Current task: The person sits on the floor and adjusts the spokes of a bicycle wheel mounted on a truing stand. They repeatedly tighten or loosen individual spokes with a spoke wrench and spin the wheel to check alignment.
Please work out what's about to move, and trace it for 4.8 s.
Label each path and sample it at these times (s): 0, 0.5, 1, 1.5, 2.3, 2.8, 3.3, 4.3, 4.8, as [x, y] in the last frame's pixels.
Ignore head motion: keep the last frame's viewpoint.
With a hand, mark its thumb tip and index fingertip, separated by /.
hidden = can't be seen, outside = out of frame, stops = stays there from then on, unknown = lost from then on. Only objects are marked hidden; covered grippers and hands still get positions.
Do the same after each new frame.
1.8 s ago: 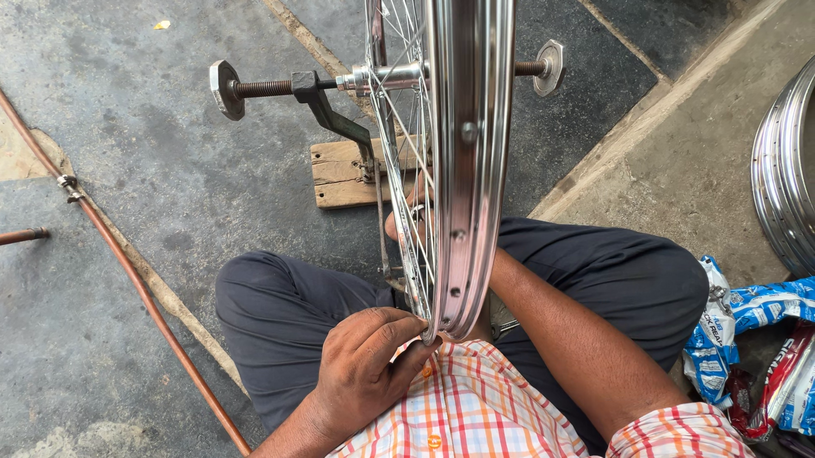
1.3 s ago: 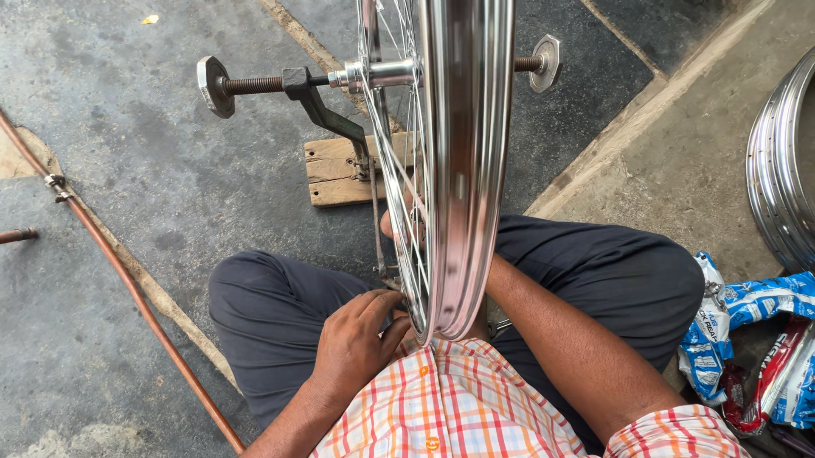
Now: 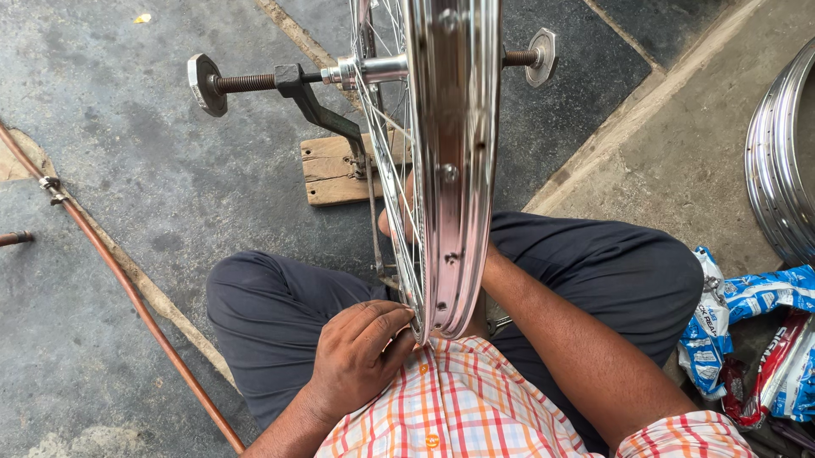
small round metal spoke wrench: hidden [417, 240] [412, 244] [399, 251] [402, 251] [404, 252] [408, 257] [401, 255] [412, 238]
right hand: [419, 219]/[416, 218] [413, 252]/[413, 249] [427, 254]/[426, 255] [408, 245]/[404, 243] [399, 251]/[393, 243] [396, 257]/[395, 244] [379, 262]/[394, 246] [406, 248]/[395, 246] [413, 241]/[406, 234]

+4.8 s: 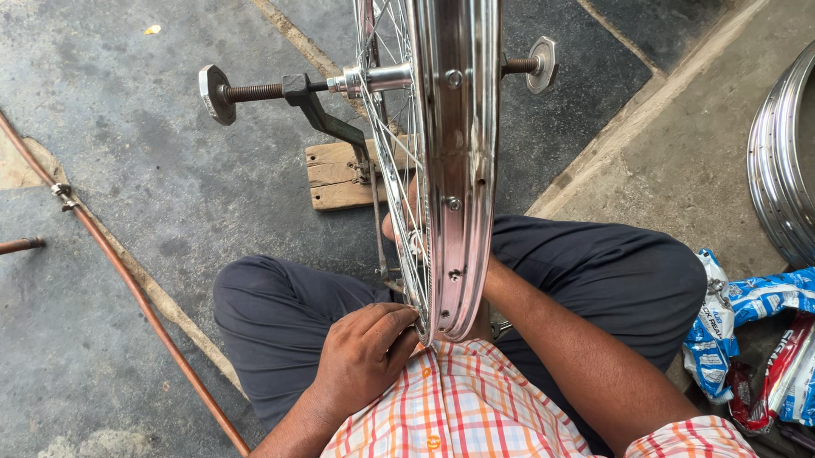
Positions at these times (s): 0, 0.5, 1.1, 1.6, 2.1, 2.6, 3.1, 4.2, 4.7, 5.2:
left hand: [419, 335]/[413, 318] [420, 336]/[414, 318] [420, 337]/[415, 320] [420, 338]/[415, 319] [418, 332]/[413, 315] [410, 320]/[399, 294] [415, 329]/[406, 305] stops
right hand: [416, 245]/[410, 238] [411, 257]/[405, 251] [407, 263]/[403, 257] [421, 234]/[416, 232] [417, 241]/[413, 240] [426, 241]/[422, 240] [430, 236]/[426, 236] [433, 235]/[430, 236] [433, 257]/[433, 259] [427, 266]/[425, 264]

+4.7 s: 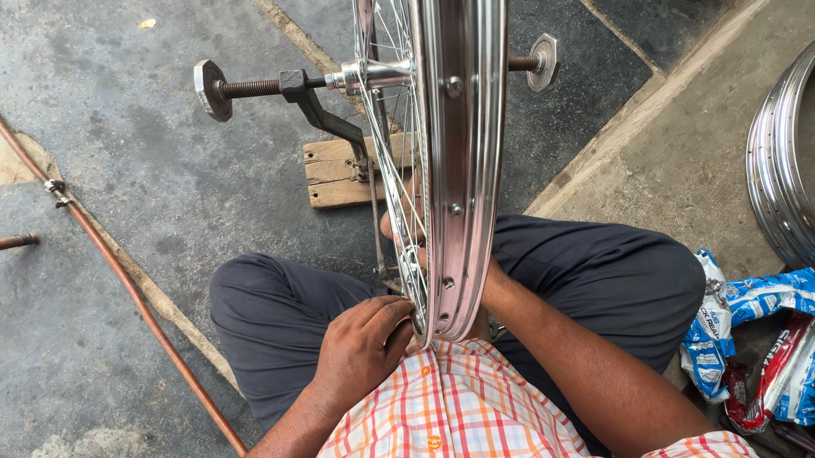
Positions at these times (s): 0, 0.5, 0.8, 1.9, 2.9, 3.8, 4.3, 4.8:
small round metal spoke wrench: [411, 254] [404, 244] [402, 239] [399, 251] [404, 254] [407, 256] [415, 258] [403, 255]
right hand: [431, 255]/[431, 257] [425, 265]/[423, 262] [415, 262]/[416, 258] [399, 252]/[401, 241] [392, 264]/[396, 249] [396, 258]/[394, 247] [416, 238]/[408, 231] [387, 271]/[399, 251]

